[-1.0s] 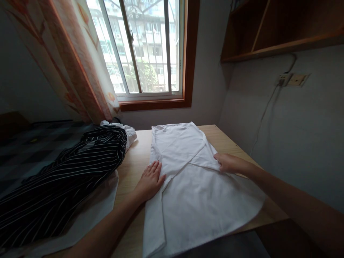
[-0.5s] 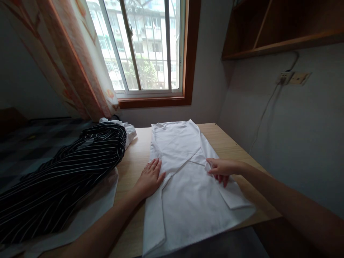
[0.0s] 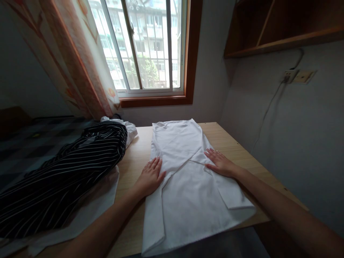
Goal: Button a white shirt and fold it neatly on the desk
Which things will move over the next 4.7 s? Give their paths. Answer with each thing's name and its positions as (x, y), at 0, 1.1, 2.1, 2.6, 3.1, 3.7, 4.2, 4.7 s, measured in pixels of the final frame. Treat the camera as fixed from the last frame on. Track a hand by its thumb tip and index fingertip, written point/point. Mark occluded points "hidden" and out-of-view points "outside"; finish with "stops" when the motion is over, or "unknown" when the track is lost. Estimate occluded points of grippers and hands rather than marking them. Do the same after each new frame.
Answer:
white button-up shirt: (187, 171) (181, 170) (180, 167) (179, 167) (179, 165) (180, 172) (188, 189) (187, 189)
left hand: (165, 172)/(162, 161) (208, 183)/(213, 174) (208, 189)/(214, 178) (208, 189)/(214, 178) (208, 188)/(214, 177) (208, 187)/(214, 176) (182, 188)/(183, 189) (156, 172)/(156, 163)
right hand: (206, 164)/(204, 152) (195, 149)/(193, 144) (187, 134)/(189, 131) (187, 130)/(191, 126) (188, 122)/(185, 120) (211, 144)/(203, 142) (217, 175)/(209, 174) (210, 167)/(198, 162)

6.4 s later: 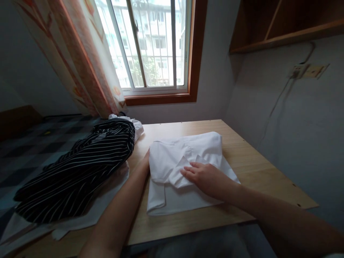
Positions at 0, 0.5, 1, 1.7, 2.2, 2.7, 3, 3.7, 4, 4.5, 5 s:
white button-up shirt: (188, 168) (189, 170) (191, 168) (191, 171) (192, 172) (192, 173) (191, 173) (196, 175) (195, 176) (194, 172) (190, 172)
right hand: (192, 177)/(180, 173) (213, 167)/(206, 160) (220, 143)/(215, 142) (220, 138)/(221, 137) (227, 147)/(219, 150) (221, 151)/(217, 147) (220, 149)/(206, 158) (240, 167)/(236, 165) (244, 174)/(238, 177) (221, 146)/(219, 148) (222, 158)/(222, 156)

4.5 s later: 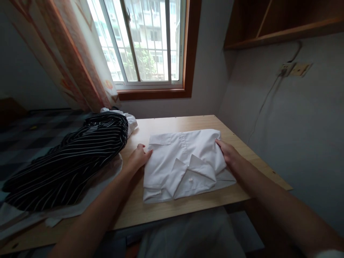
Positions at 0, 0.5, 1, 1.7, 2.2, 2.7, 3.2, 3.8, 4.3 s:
left hand: (151, 149)/(145, 147) (143, 152)/(142, 147) (145, 152)/(145, 144) (145, 152)/(145, 144) (146, 153)/(146, 145) (145, 153)/(146, 145) (146, 151)/(143, 145) (149, 165)/(142, 156) (148, 172)/(144, 159)
right hand: (211, 139)/(210, 141) (212, 150)/(212, 148) (216, 166)/(215, 161) (208, 138)/(208, 142) (211, 138)/(212, 145) (203, 142)/(206, 150) (208, 143)/(210, 151) (213, 151)/(215, 158) (216, 154)/(217, 153)

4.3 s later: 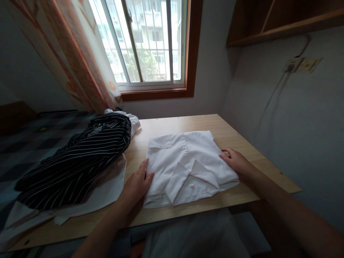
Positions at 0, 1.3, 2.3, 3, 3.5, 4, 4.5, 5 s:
left hand: (151, 171)/(147, 159) (186, 179)/(185, 175) (188, 175)/(192, 167) unknown
right hand: (219, 154)/(220, 152) (193, 170)/(200, 172) (198, 151)/(198, 144) (203, 140)/(204, 134) (186, 140)/(187, 135) (186, 140)/(187, 135) (187, 139)/(189, 135) (196, 137)/(201, 132)

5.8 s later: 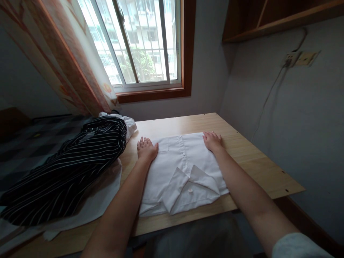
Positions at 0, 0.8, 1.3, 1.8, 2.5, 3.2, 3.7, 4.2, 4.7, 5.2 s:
white button-up shirt: (185, 168) (185, 168) (186, 168) (185, 168) (186, 169) (185, 168) (188, 167) (199, 145) (198, 148) (202, 148)
left hand: (155, 143)/(148, 139) (182, 173)/(184, 163) (182, 174)/(184, 163) (181, 174)/(183, 164) (186, 182)/(186, 167) (169, 168)/(168, 157) (164, 180)/(161, 166) (171, 148)/(173, 139) (198, 173)/(197, 166) (197, 175)/(193, 163)
right hand: (204, 136)/(203, 133) (194, 162)/(198, 166) (190, 168)/(195, 170) (193, 164)/(194, 167) (192, 190)/(185, 171) (185, 175)/(180, 166) (203, 159)/(198, 151) (211, 146)/(214, 140) (212, 155)/(214, 153) (216, 152)/(212, 147)

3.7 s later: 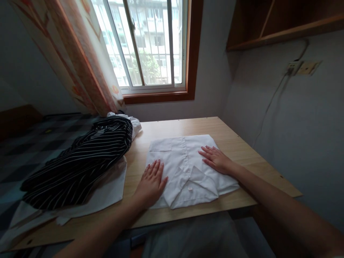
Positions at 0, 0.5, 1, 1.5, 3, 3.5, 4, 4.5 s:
white button-up shirt: (189, 168) (201, 147) (199, 149) (203, 149) (211, 139) (211, 132) (210, 129) (209, 126)
left hand: (166, 178)/(164, 165) (174, 148)/(176, 140) (198, 173)/(198, 167) (198, 175)/(194, 164) (178, 154)/(179, 147) (172, 151)/(174, 149) stops
right hand: (204, 161)/(199, 153) (212, 149)/(215, 143) (212, 157)/(215, 156) (217, 154)/(213, 149) (217, 143)/(217, 140) (214, 135)/(213, 135) unknown

